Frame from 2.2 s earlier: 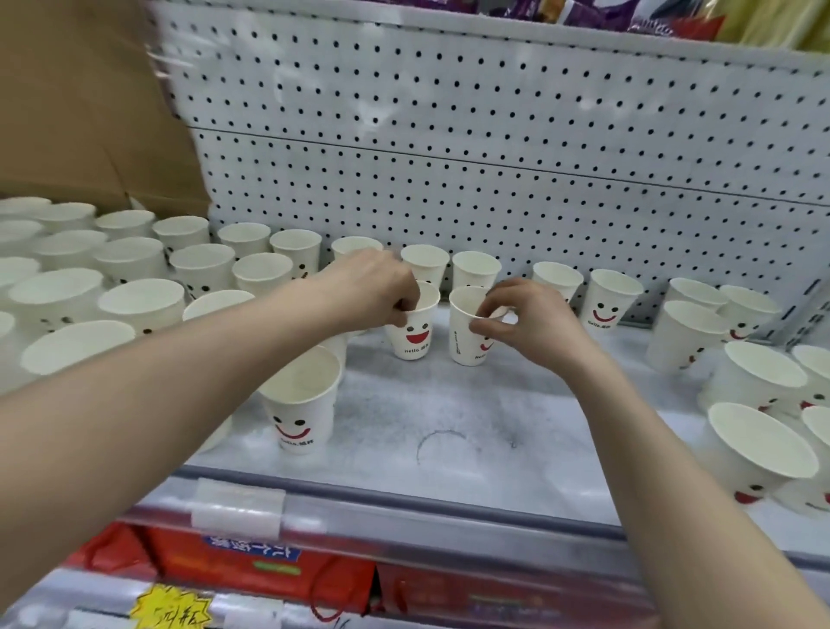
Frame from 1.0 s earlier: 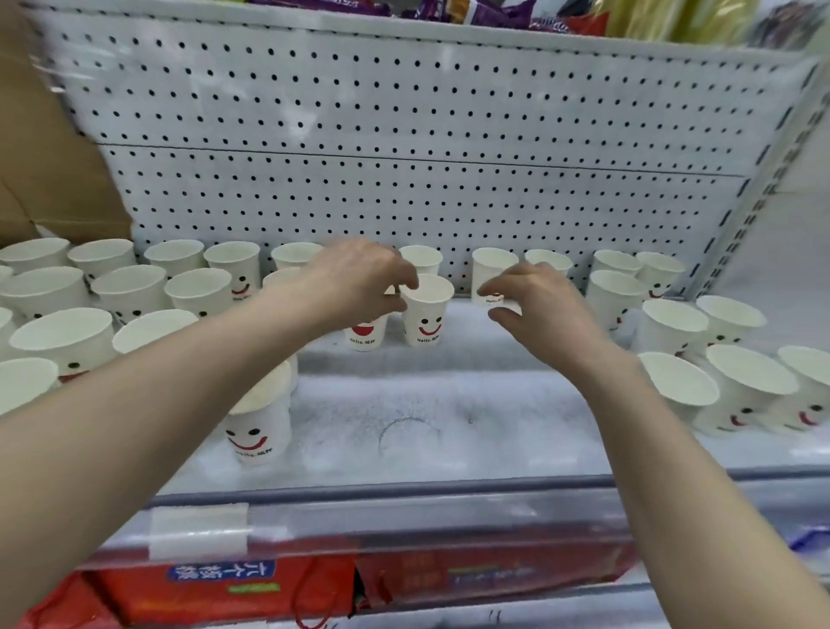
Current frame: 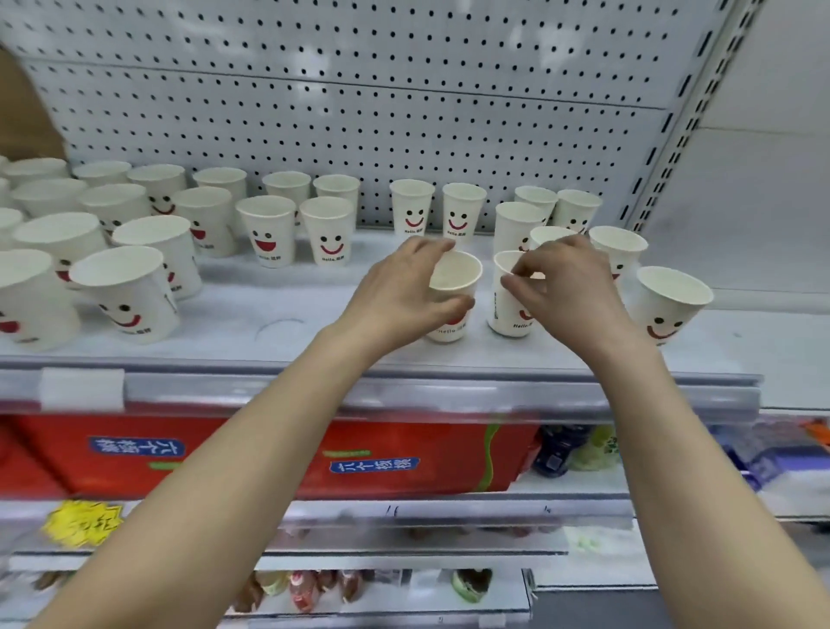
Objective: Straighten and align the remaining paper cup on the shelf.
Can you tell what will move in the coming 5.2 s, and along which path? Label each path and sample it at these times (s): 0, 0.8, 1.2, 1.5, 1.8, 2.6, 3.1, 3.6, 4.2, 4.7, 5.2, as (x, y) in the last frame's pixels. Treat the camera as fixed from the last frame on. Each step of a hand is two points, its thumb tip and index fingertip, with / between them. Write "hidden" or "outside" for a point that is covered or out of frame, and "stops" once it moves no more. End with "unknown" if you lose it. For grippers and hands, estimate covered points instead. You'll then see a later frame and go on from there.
white paper cup with laughing face: (450, 296) (252, 274) (246, 269) (248, 266) (245, 247) stops
white paper cup with smiley face: (515, 296) (327, 264) (310, 262) (315, 260) (324, 239) stops
white paper cup with smiley face: (411, 208) (411, 208) (411, 208) (411, 208) (411, 208) (426, 214) (399, 231) (235, 302) (227, 309) stops
white paper cup with smiley face: (462, 210) (462, 210) (462, 210) (462, 210) (462, 210) (465, 213) (452, 220) (369, 285) (308, 303) stops
left hand: (469, 297)/(452, 233) (256, 275)/(259, 239) (238, 260)/(239, 262) (240, 261)/(247, 259) (269, 240)/(280, 205) (409, 201)/(415, 199) (398, 212)/(375, 211) (234, 303)/(208, 289) (229, 307)/(215, 297) (226, 320)/(222, 298) (226, 311)/(227, 291)
right hand: (509, 272)/(517, 285) (334, 257)/(331, 249) (312, 256)/(315, 255) (316, 254)/(322, 254) (349, 222)/(351, 210) (477, 196)/(475, 195) (458, 212)/(469, 211) (361, 280)/(382, 273) (303, 311)/(308, 296) (304, 302)/(304, 296) (314, 306)/(314, 304)

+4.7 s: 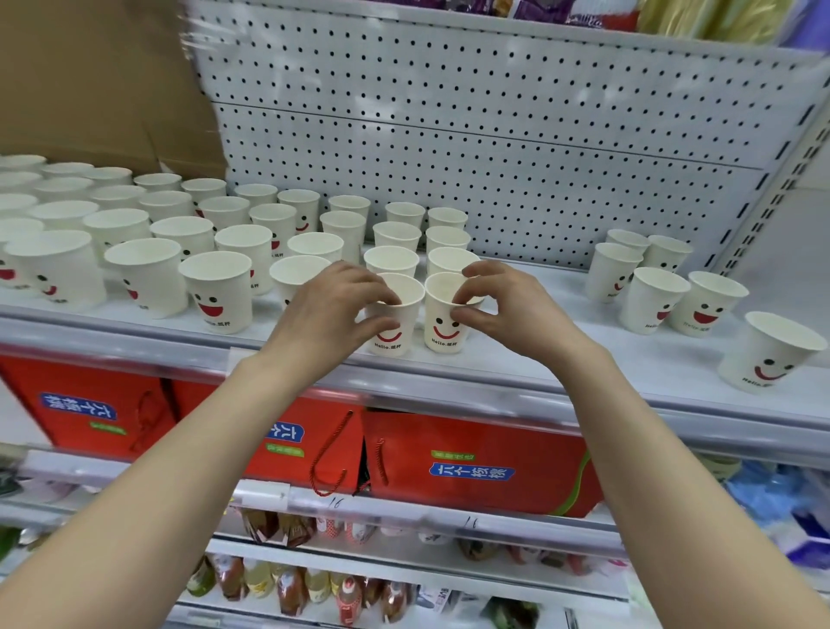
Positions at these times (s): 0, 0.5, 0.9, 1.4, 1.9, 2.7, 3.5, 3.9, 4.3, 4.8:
white paper cup with smiley face: (447, 313) (447, 316) (472, 301) stops
white paper cup with smiley face: (611, 271) (611, 271) (611, 271) (611, 271) (574, 247) (506, 238) (506, 231) stops
white paper cup with smiley face: (626, 240) (626, 240) (626, 240) (626, 240) (612, 254) (540, 244) (552, 235) stops
white paper cup with laughing face: (651, 300) (651, 300) (651, 300) (651, 300) (651, 300) (651, 300) (651, 300) (651, 300) (592, 284) (508, 264)
white paper cup with laughing face: (708, 303) (708, 303) (708, 303) (708, 303) (708, 303) (708, 303) (708, 303) (708, 303) (662, 296) (564, 272)
left hand: (392, 322)/(390, 304) (392, 315)/(392, 299) (423, 293)/(413, 276) (598, 244)/(604, 223) (557, 244)/(556, 244) (498, 234)/(502, 232) (520, 230)/(532, 213) (658, 284)/(668, 268) (584, 274)/(583, 275) (502, 249)/(505, 247)
right hand: (454, 313)/(453, 308) (461, 318)/(460, 316) (485, 320)/(471, 292) (685, 237)/(659, 227) (625, 246)/(622, 245) (555, 241)/(548, 239) (592, 228)/(580, 219) (705, 272)/(695, 256) (689, 295)/(684, 293) (580, 272)/(579, 268)

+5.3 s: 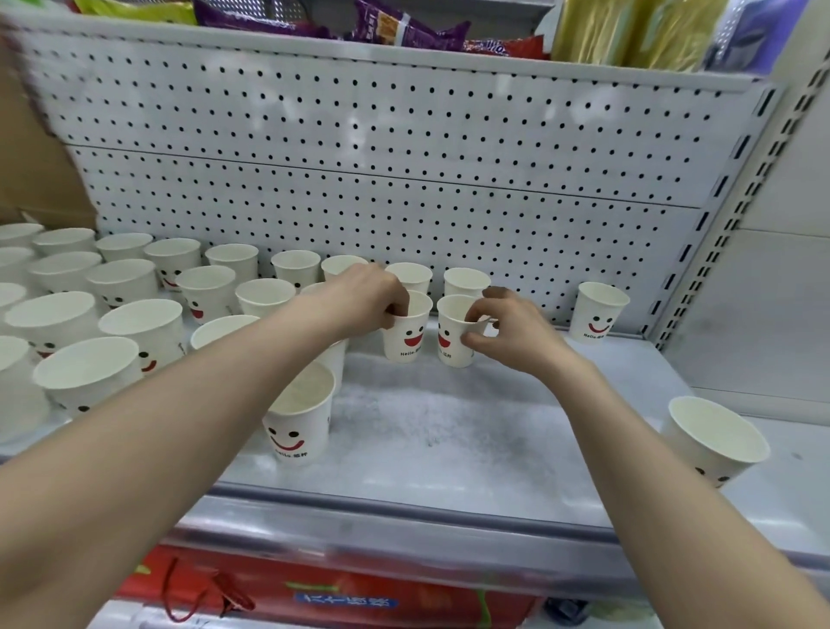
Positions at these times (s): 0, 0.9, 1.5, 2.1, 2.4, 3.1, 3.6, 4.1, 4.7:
white paper cup with smiley face: (712, 442) (712, 442) (712, 442) (712, 442) (728, 450) (437, 390) (427, 397) (402, 436) (398, 427)
white paper cup with smiley face: (598, 311) (598, 311) (604, 312) (610, 313) (618, 328) (519, 360) (486, 393) (414, 354) (405, 347)
left hand: (388, 315)/(396, 312) (394, 313)/(396, 311) (444, 321)/(461, 303) (726, 434)/(696, 367) (753, 447)/(721, 415) (442, 380)/(422, 383) (406, 393)/(407, 387) (376, 431)/(383, 423) (378, 421)/(393, 414)
right hand: (468, 337)/(465, 328) (479, 327)/(467, 325) (553, 311)/(531, 295) (624, 328)/(616, 309) (624, 327)/(619, 323) (514, 349)/(527, 352) (482, 390)/(504, 389) (436, 372)/(433, 369) (436, 367)/(420, 354)

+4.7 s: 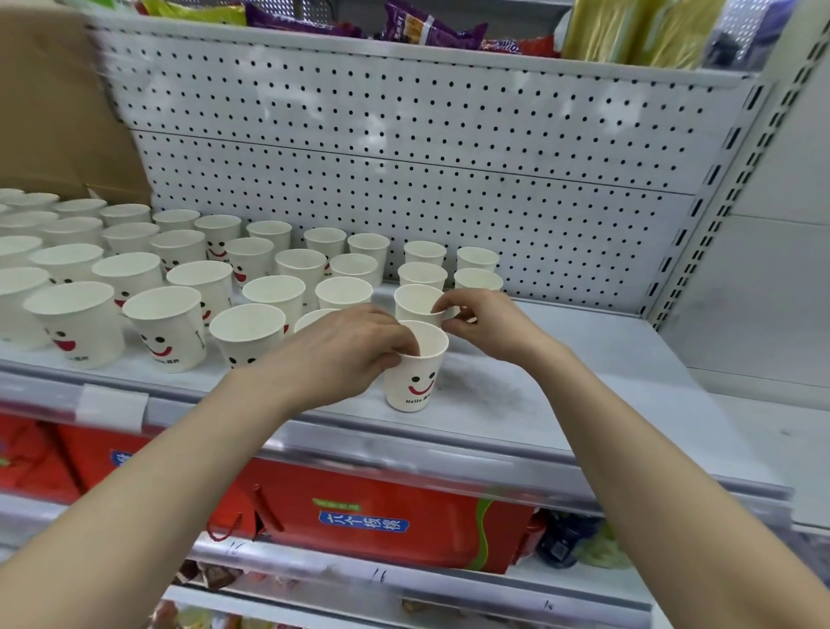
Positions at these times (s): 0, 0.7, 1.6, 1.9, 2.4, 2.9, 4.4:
white paper cup with smiley face: (477, 259) (477, 259) (477, 259) (473, 274) (477, 306) (469, 309) (469, 316)
white paper cup with laughing face: (477, 281) (474, 322) (479, 375) stops
left hand: (398, 355)/(411, 352) (423, 375)/(414, 361) (432, 288)/(437, 286) (428, 267)/(430, 269) (424, 273)/(429, 276) (423, 307)/(422, 305) (420, 361)/(415, 359)
right hand: (447, 323)/(434, 311) (495, 322)/(493, 322) (535, 288)/(508, 268) (490, 271)/(479, 252) (492, 300)/(485, 305) (482, 315)/(476, 319) (473, 373)/(479, 383)

